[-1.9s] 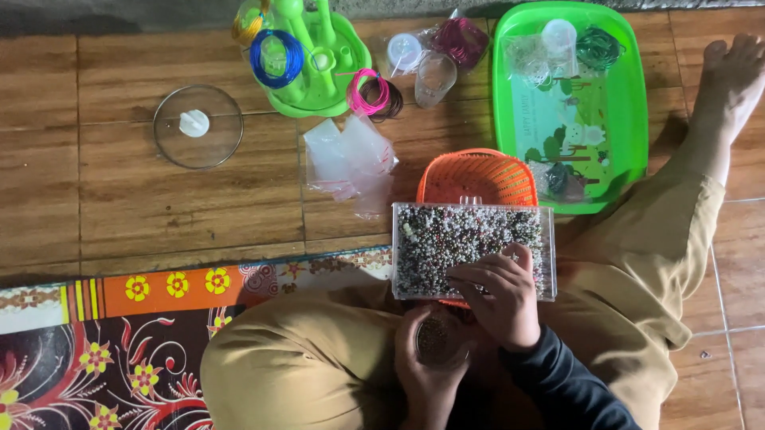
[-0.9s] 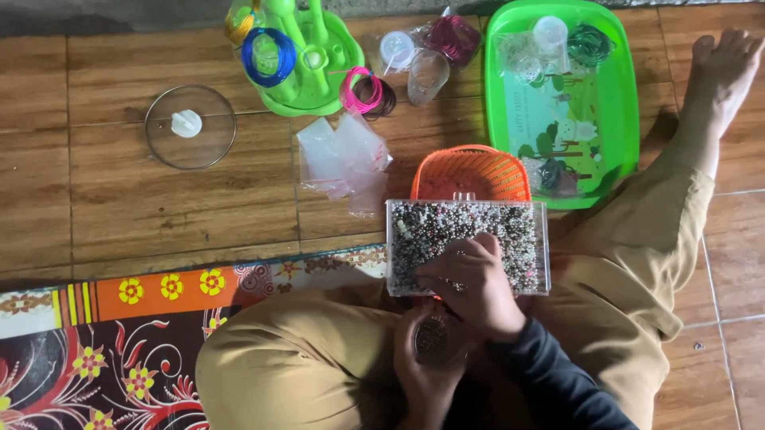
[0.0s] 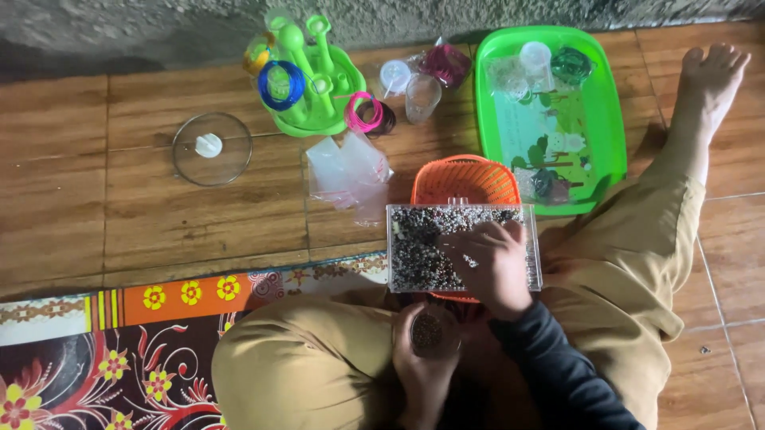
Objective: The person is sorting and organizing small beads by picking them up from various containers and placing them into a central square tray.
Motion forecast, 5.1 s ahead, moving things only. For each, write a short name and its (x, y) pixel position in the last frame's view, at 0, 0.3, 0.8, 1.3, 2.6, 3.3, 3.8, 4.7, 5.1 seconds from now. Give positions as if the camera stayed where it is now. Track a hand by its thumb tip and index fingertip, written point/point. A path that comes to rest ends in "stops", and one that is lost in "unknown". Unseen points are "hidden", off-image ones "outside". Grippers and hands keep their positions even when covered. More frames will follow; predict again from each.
small clear cup of gold beads: (433, 332) (433, 333) (447, 350) (463, 355) (393, 256) (401, 239) (408, 243) (413, 246) (402, 241)
left hand: (454, 328)/(426, 302) (461, 337)/(427, 307) (478, 362)/(441, 326) (502, 368)/(467, 331) (429, 286)/(400, 225) (436, 252)/(396, 210) (442, 254)/(406, 214) (445, 258)/(410, 217) (439, 251)/(402, 213)
right hand: (445, 249)/(442, 240) (500, 263)/(500, 258) (517, 271)/(516, 262) (603, 306)/(598, 296) (569, 214)/(556, 212) (484, 232)/(482, 227) (485, 232)/(483, 226) (499, 239)/(501, 236) (503, 244)/(504, 235)

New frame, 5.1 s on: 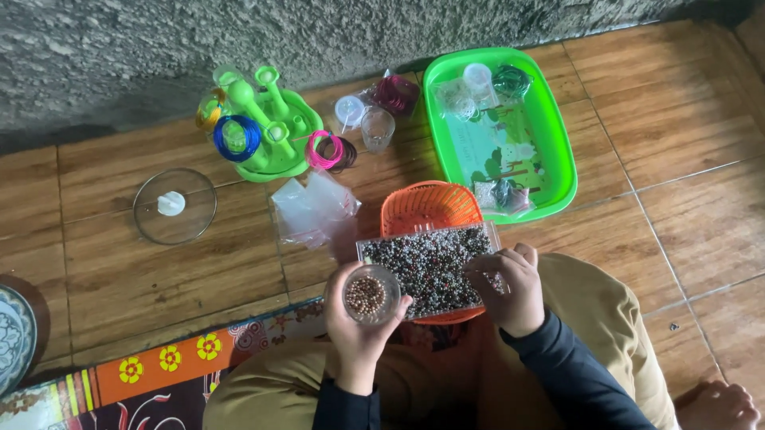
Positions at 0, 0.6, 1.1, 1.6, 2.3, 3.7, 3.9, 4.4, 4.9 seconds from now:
small clear cup of gold beads: (369, 295) (344, 282) (353, 259) (343, 308) (347, 304) (349, 303) (349, 303) (360, 301) (349, 297)
left hand: (408, 300)/(365, 267) (382, 286)/(335, 258) (391, 266)/(348, 235) (379, 297)/(327, 286) (382, 292)/(327, 277) (384, 295)/(331, 279) (383, 296)/(331, 280) (383, 287)/(337, 274) (375, 287)/(324, 276)
right hand: (470, 280)/(469, 272) (455, 341)/(451, 335) (444, 286)/(443, 283) (459, 259)/(458, 253) (405, 230)/(407, 228) (404, 234)/(404, 230) (405, 234)/(405, 231) (382, 293)/(390, 295) (400, 244)/(397, 235)

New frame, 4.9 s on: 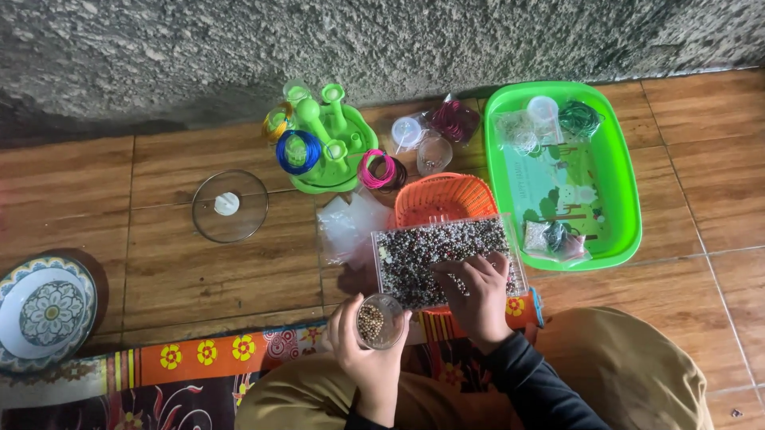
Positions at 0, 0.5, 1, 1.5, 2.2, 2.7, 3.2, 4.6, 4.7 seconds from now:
small clear cup of gold beads: (380, 321) (386, 322) (381, 322) (382, 321) (366, 320) stops
right hand: (438, 275)/(436, 267) (437, 285)/(438, 285) (427, 287)/(428, 281) (427, 286)/(426, 281) (414, 291)/(414, 285) (414, 289)/(415, 281) (412, 289)/(412, 282) (417, 285)/(419, 276) (417, 284)/(418, 275)

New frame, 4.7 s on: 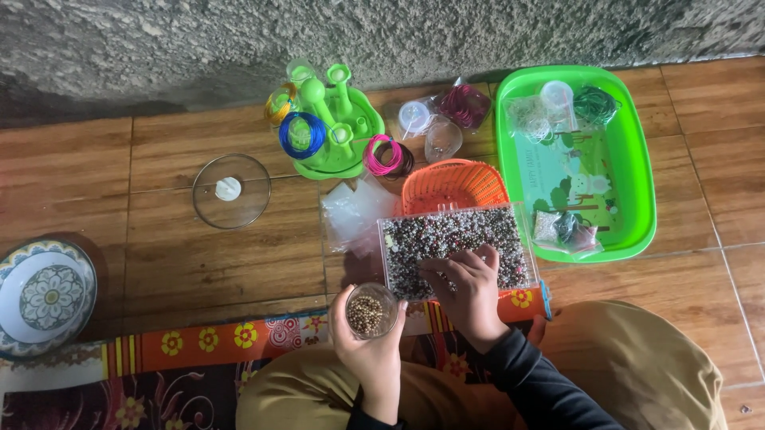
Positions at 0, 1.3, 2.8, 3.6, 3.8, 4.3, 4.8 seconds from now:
right hand: (423, 272)/(424, 263) (422, 282)/(422, 275) (442, 282)/(444, 287) (458, 257)/(457, 252) (484, 265)/(484, 262) (518, 229)/(517, 226) (466, 265)/(462, 261)

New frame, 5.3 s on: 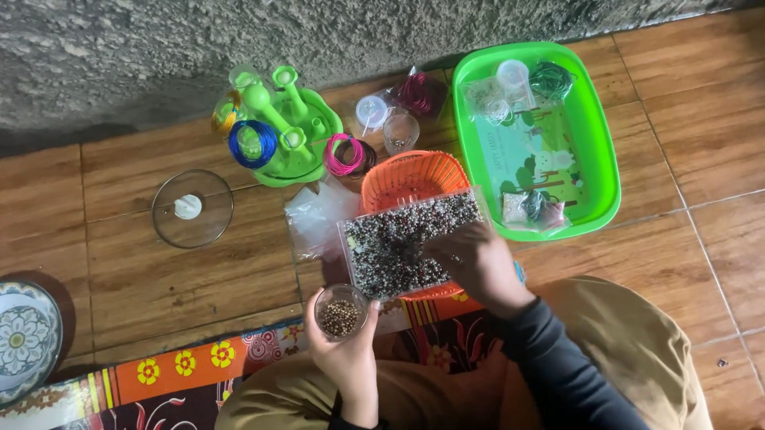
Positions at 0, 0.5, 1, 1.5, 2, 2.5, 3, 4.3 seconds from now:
small clear cup of gold beads: (341, 313) (341, 314) (342, 317) (405, 338) (426, 327) (419, 326) stops
left hand: (378, 307)/(327, 292) (377, 307)/(327, 292) (381, 312)/(329, 297) (439, 338)/(392, 306) (462, 335)/(427, 302) (453, 334)/(417, 297) stops
right hand: (434, 254)/(428, 248) (472, 234)/(468, 233) (466, 236)/(462, 230) (417, 271)/(414, 262) (466, 244)/(463, 236) (469, 219)/(463, 206) (427, 276)/(407, 262) (429, 273)/(414, 260)

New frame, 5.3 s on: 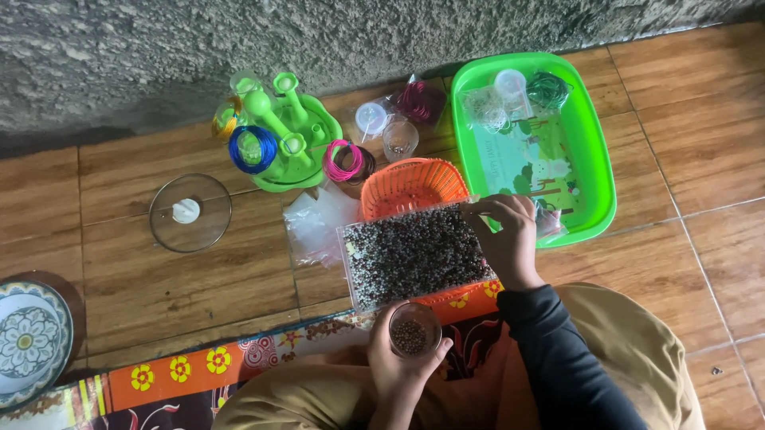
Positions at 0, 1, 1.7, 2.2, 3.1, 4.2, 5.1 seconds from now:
small clear cup of gold beads: (414, 331) (395, 341) (405, 336) (407, 334) (411, 332) (416, 333) (407, 346)
left hand: (446, 342)/(408, 303) (435, 342)/(386, 311) (437, 344)/(395, 307) (439, 341)/(400, 305) (443, 344)/(407, 305) (446, 342)/(413, 305) (441, 349)/(396, 312)
right hand: (465, 215)/(469, 214) (439, 305)/(436, 297) (473, 213)/(474, 205) (475, 238)/(475, 232) (459, 248)/(461, 244) (442, 258)/(442, 253) (453, 317)/(451, 313)

